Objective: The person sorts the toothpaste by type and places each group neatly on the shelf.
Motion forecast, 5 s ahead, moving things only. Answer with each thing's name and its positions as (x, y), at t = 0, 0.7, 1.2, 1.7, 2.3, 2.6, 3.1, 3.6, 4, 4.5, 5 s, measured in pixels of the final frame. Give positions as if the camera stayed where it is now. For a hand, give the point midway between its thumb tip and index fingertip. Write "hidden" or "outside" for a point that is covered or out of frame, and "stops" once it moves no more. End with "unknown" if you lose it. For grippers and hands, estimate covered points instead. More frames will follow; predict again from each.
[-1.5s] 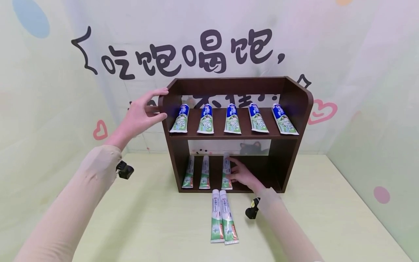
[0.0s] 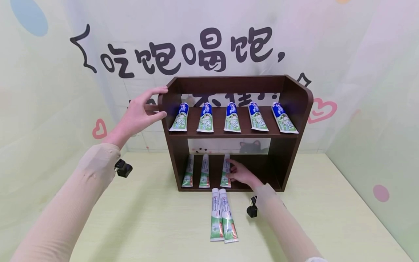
right hand: (219, 167) (218, 167) (218, 167) (218, 168) (219, 168) (219, 170) (219, 181) (219, 189) (218, 194) (218, 199) (216, 204)

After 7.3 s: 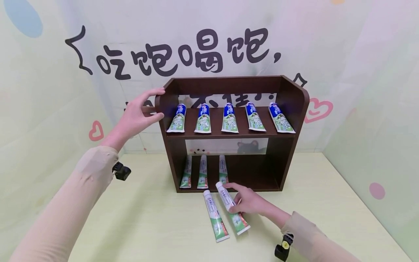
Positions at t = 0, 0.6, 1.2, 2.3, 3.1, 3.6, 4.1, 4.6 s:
white and green toothpaste tube: (231, 209) (235, 189) (240, 177) (244, 165) (246, 171) stops
right hand: (218, 197) (225, 179) (230, 166) (236, 157) (238, 163) (237, 165) (236, 167) (236, 170)

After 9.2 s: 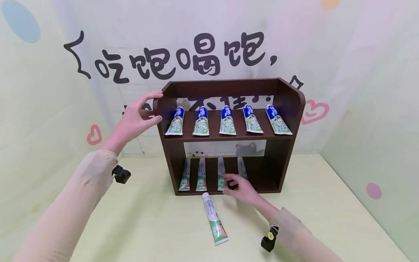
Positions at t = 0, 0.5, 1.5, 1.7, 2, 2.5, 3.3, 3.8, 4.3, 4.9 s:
white and green toothpaste tube: (213, 218) (213, 218) (213, 218) (213, 219) (212, 219) (212, 219) (226, 194) (237, 181) (251, 175) (258, 171)
right hand: (216, 182) (210, 190) (203, 210) (203, 211) (202, 210) (200, 211) (216, 186) (229, 178) (243, 173) (251, 171)

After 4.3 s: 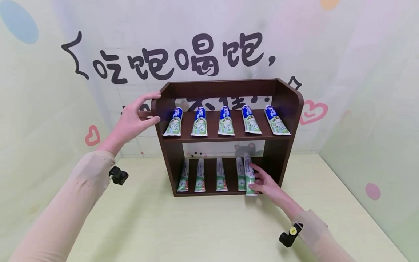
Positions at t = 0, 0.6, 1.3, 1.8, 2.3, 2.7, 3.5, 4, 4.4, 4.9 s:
white and green toothpaste tube: (249, 175) (257, 172) stops
right hand: (242, 174) (250, 171) (250, 172) (250, 174) stops

